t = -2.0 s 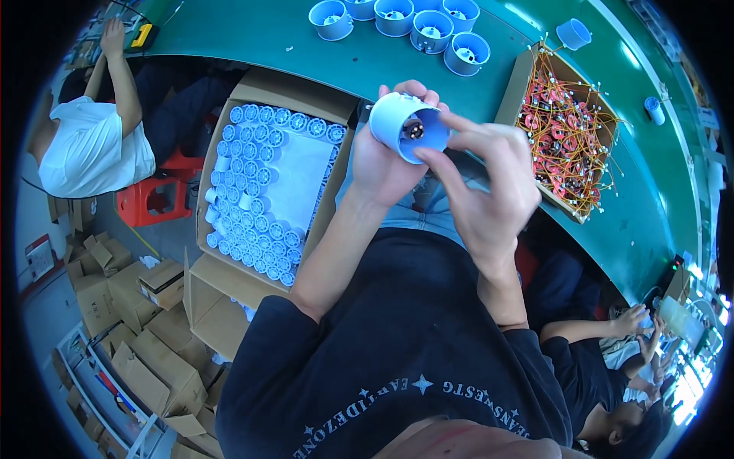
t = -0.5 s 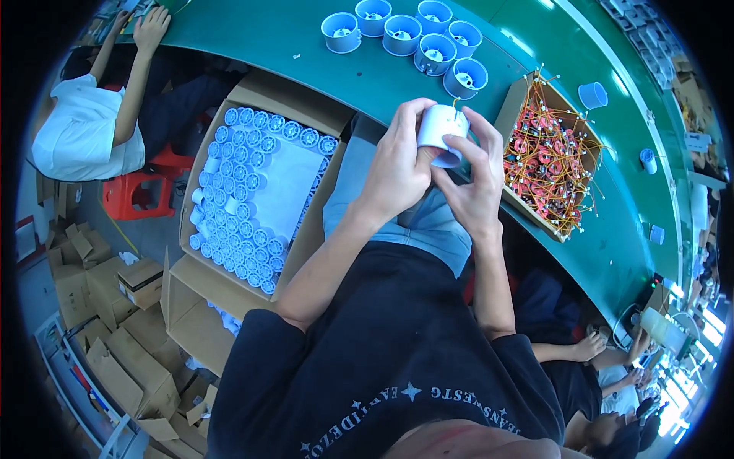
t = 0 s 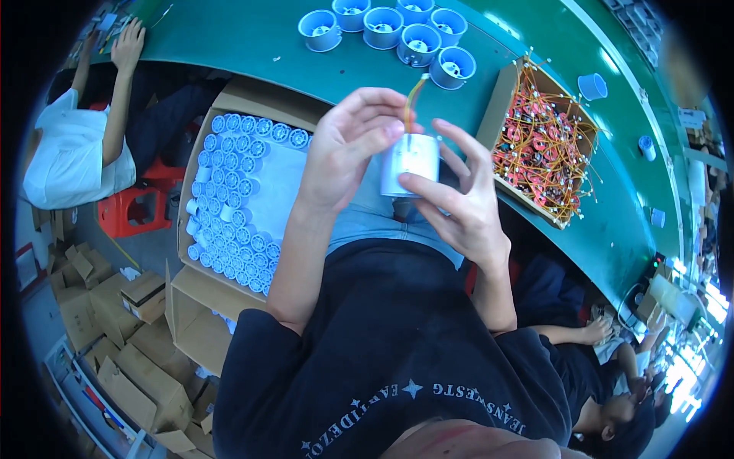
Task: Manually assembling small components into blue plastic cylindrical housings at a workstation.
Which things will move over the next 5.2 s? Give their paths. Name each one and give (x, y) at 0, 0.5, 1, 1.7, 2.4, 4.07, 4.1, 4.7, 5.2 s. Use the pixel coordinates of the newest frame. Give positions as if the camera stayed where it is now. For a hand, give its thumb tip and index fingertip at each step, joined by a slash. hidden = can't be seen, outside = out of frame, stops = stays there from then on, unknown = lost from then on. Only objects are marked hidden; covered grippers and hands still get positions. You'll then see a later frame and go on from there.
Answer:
blue plastic cylindrical housing: (409, 165) (357, 118) (250, 26) (250, 26) (250, 26) (250, 26) (250, 26) (250, 26) hidden
blue plastic cylindrical housing: (320, 31) (320, 31) (320, 31) (350, 92) (391, 142) (390, 146) (390, 147) (393, 149) (409, 144)
small circuit board with orange wire: hidden hidden hidden (539, 123) (447, 206) (400, 149) (400, 149) (400, 150) (406, 146)
left hand: (407, 147)/(403, 99) (332, 99)/(317, 74) (239, 26)/(220, 24) (378, 110)/(329, 68) (423, 167)/(373, 126) (361, 117)/(397, 102) (359, 117)/(395, 103) (366, 120)/(392, 113) (357, 122)/(395, 114)
right hand: (416, 197)/(401, 176) (463, 161)/(474, 134) (508, 128)/(520, 115) (536, 129)/(541, 122) (424, 191)/(437, 196) (399, 164)/(411, 147) (398, 164)/(410, 146) (396, 166)/(410, 148) (401, 170)/(412, 106)

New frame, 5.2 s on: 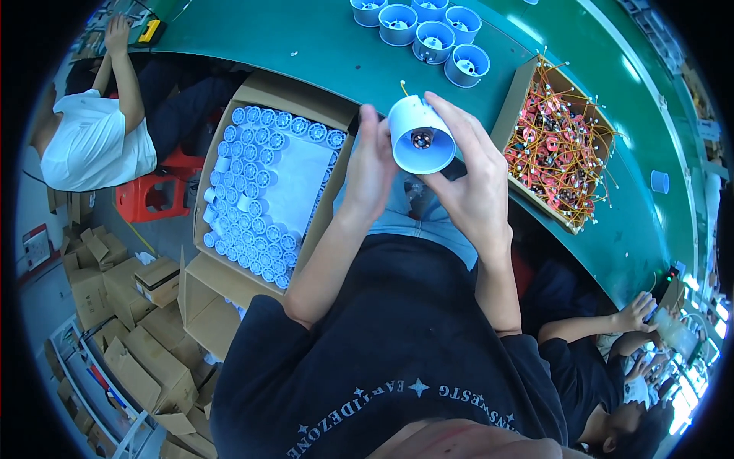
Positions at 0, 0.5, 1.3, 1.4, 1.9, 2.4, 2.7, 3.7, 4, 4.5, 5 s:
blue plastic cylindrical housing: (421, 134) (411, 130) (394, 102) (329, 51) outside stops
blue plastic cylindrical housing: (432, 41) (432, 41) (432, 41) (432, 41) (432, 41) (438, 46) (419, 92) (452, 128) (456, 129) (441, 123) (502, 158)
left hand: (374, 114)/(412, 107) (424, 133)/(410, 100) (368, 88)/(372, 71) (310, 38)/(311, 34) (341, 28)/(330, 27) (445, 66)/(422, 26) (436, 108)/(408, 64) (415, 121)/(443, 97) (427, 122)/(448, 100) (412, 127)/(431, 99) (486, 145)/(501, 130)
right hand: (415, 163)/(426, 98) (416, 156)/(420, 101) (468, 155)/(479, 116) (512, 149)/(526, 119) (526, 140)/(537, 128) (544, 136)/(554, 129) (552, 131)/(561, 115) (579, 134)/(590, 128) (591, 131)/(595, 128) (619, 144)/(627, 133) (602, 165)/(608, 151)

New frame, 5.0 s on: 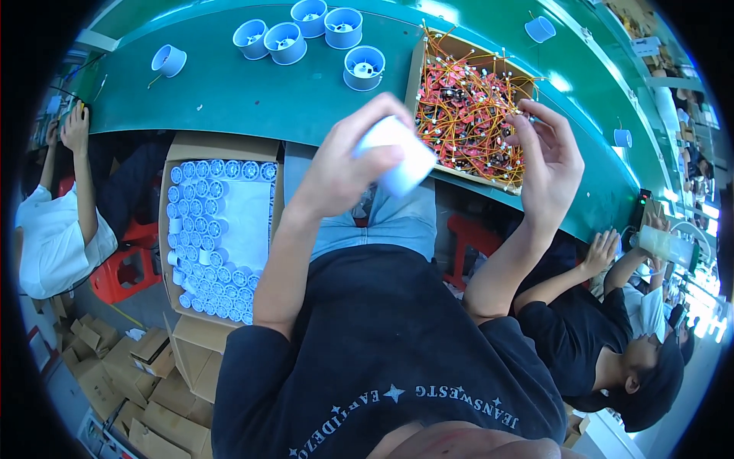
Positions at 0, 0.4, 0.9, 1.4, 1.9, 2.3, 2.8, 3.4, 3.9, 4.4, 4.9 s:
blue plastic cylindrical housing: (396, 155) (423, 123) (448, 94) (434, 82) (321, 118) (294, 139) (291, 136) (296, 154) (307, 148) (316, 156) (329, 151)
small circuit board with orange wire: (513, 129) (502, 127) (498, 133) (488, 156) (424, 213) (373, 203) (365, 188) (358, 181) (360, 166) (361, 156) (343, 157)
left hand: (380, 146)/(397, 123) (465, 102)/(445, 90) (469, 103)/(456, 86) (453, 85)/(446, 74) (286, 82)/(330, 77) (260, 110)/(299, 99) (228, 125)/(297, 92) (253, 115)/(326, 131) (252, 135)/(328, 103) (268, 137)/(332, 94) (293, 123)/(337, 96)
right hand: (522, 120)/(525, 103) (512, 126)/(512, 111) (510, 128)/(514, 114) (494, 154)/(499, 137) (403, 227)/(431, 199) (361, 218)/(368, 192) (361, 226)/(364, 217) (362, 217)/(359, 212) (355, 181)/(361, 151) (347, 175)/(365, 147) (349, 172)/(353, 152)

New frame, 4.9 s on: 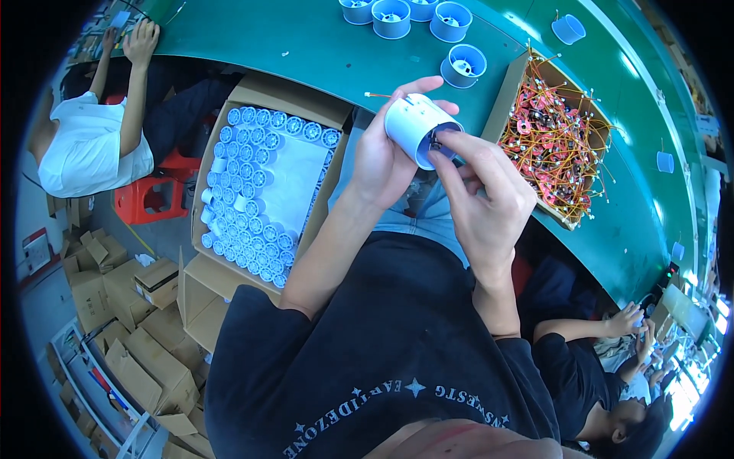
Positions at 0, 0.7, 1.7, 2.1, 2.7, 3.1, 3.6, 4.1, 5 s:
blue plastic cylindrical housing: (422, 130) (421, 131) (421, 137) (416, 134) (421, 135) (403, 124) (415, 129) (407, 122) (308, 52)
small circuit board with orange wire: (436, 140) (429, 142) hidden hidden hidden (409, 124) (421, 132) hidden hidden
left hand: (387, 92)/(436, 81) (394, 89)/(439, 94) (406, 93)/(442, 113) (404, 98)/(438, 112) (403, 92)/(445, 116) (372, 90)/(422, 100) (393, 118)/(420, 119) (412, 125)/(407, 86) (291, 39)/(294, 36)
right hand: (436, 156)/(448, 138) (434, 153)/(440, 138) (438, 154)/(440, 145) (433, 152)/(434, 140) (441, 159)/(444, 147) (421, 159)/(428, 123) (414, 158)/(425, 94) (418, 151)/(410, 99) (504, 133)/(511, 114)

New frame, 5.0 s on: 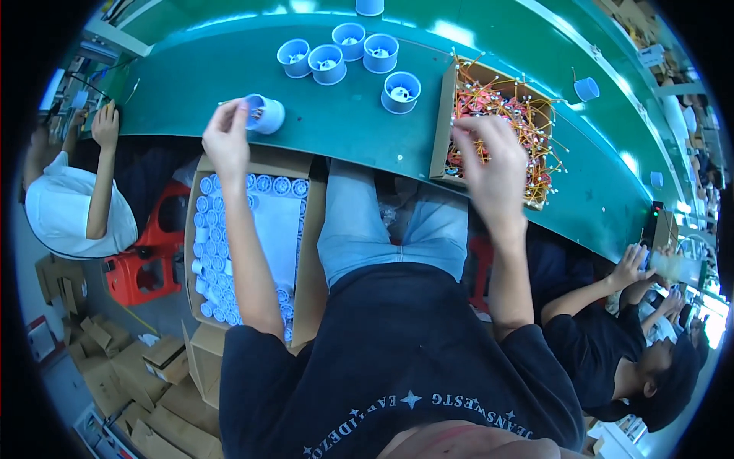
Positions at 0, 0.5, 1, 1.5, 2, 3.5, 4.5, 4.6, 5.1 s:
blue plastic cylindrical housing: (263, 114) (239, 76) stops
blue plastic cylindrical housing: (400, 93) (400, 93) (397, 115) (430, 159) (428, 164) (394, 139) (386, 157) (388, 153) (379, 148)
small circuit board with orange wire: hidden hidden (497, 121) (487, 121) (469, 134) (442, 172) (418, 170) (417, 170) hidden
left hand: (245, 102)/(247, 99) (355, 106)/(334, 94) (420, 136)/(394, 100) (452, 200)/(449, 147) (452, 197)/(452, 148) (408, 162)/(386, 106) (355, 156)/(379, 110) (351, 153)/(380, 109) (342, 127)/(383, 106)
right hand: (453, 144)/(455, 125) (467, 126)/(467, 117) (524, 104)/(515, 103) (512, 111)/(507, 106) (465, 138)/(459, 120) (438, 185)/(442, 158) (408, 182)/(411, 161) (407, 183)/(410, 162) (402, 170)/(410, 157)

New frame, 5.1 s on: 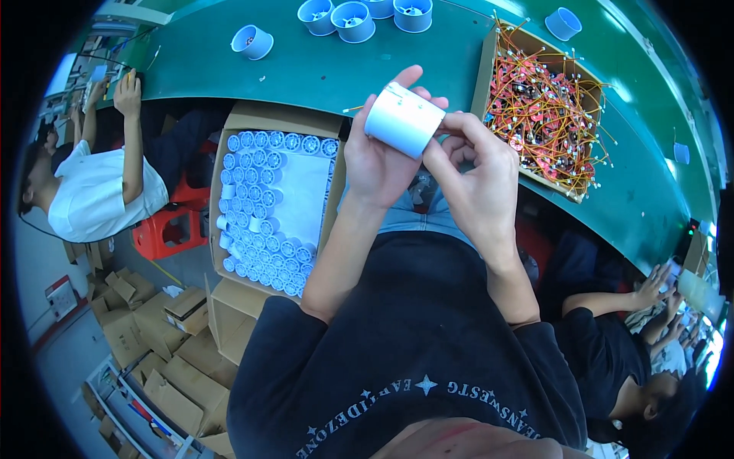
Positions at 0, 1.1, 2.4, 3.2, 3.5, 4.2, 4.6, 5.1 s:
blue plastic cylindrical housing: (404, 119) (390, 122) (384, 130) (405, 142) (403, 140) (428, 134) (423, 153) (405, 146)
small circuit board with orange wire: hidden (401, 128) hidden (405, 143) (402, 141) hidden hidden (407, 150)
left hand: (363, 95)/(410, 73) (355, 93)/(401, 84) (355, 104)/(388, 100) (342, 115)/(399, 112) (398, 142)/(392, 114) (427, 148)/(410, 100) (421, 166)/(413, 100) (399, 137)/(397, 108)
right hand: (426, 146)/(436, 132) (405, 145)/(411, 122) (399, 151)/(401, 136) (407, 168)/(399, 108) (418, 167)/(407, 111) (434, 163)/(440, 117) (433, 174)/(442, 131) (412, 159)/(425, 117)

